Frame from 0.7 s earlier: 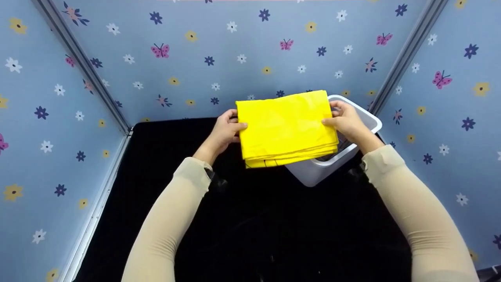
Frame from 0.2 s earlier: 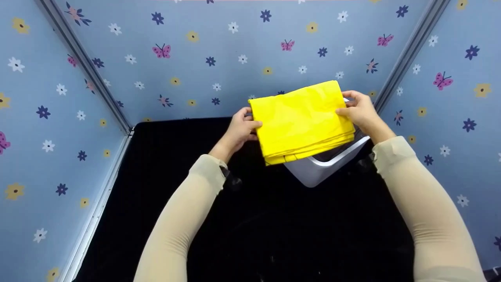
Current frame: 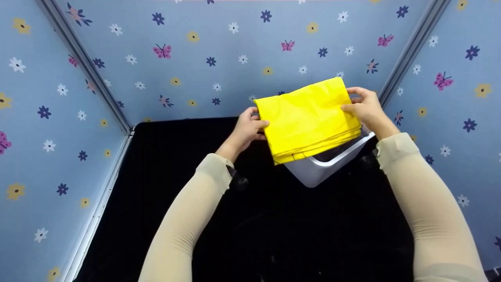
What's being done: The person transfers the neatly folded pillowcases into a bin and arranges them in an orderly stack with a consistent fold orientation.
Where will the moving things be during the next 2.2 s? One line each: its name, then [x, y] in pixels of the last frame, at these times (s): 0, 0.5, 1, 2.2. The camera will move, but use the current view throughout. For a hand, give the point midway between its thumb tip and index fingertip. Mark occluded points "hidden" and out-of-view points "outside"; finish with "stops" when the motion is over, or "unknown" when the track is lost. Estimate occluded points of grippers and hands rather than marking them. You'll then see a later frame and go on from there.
folded yellow pillowcase: [308, 120] [318, 117] [326, 115] [331, 123]
left hand: [262, 114] [274, 114] [283, 116] [293, 125]
right hand: [335, 96] [343, 91] [349, 86] [350, 101]

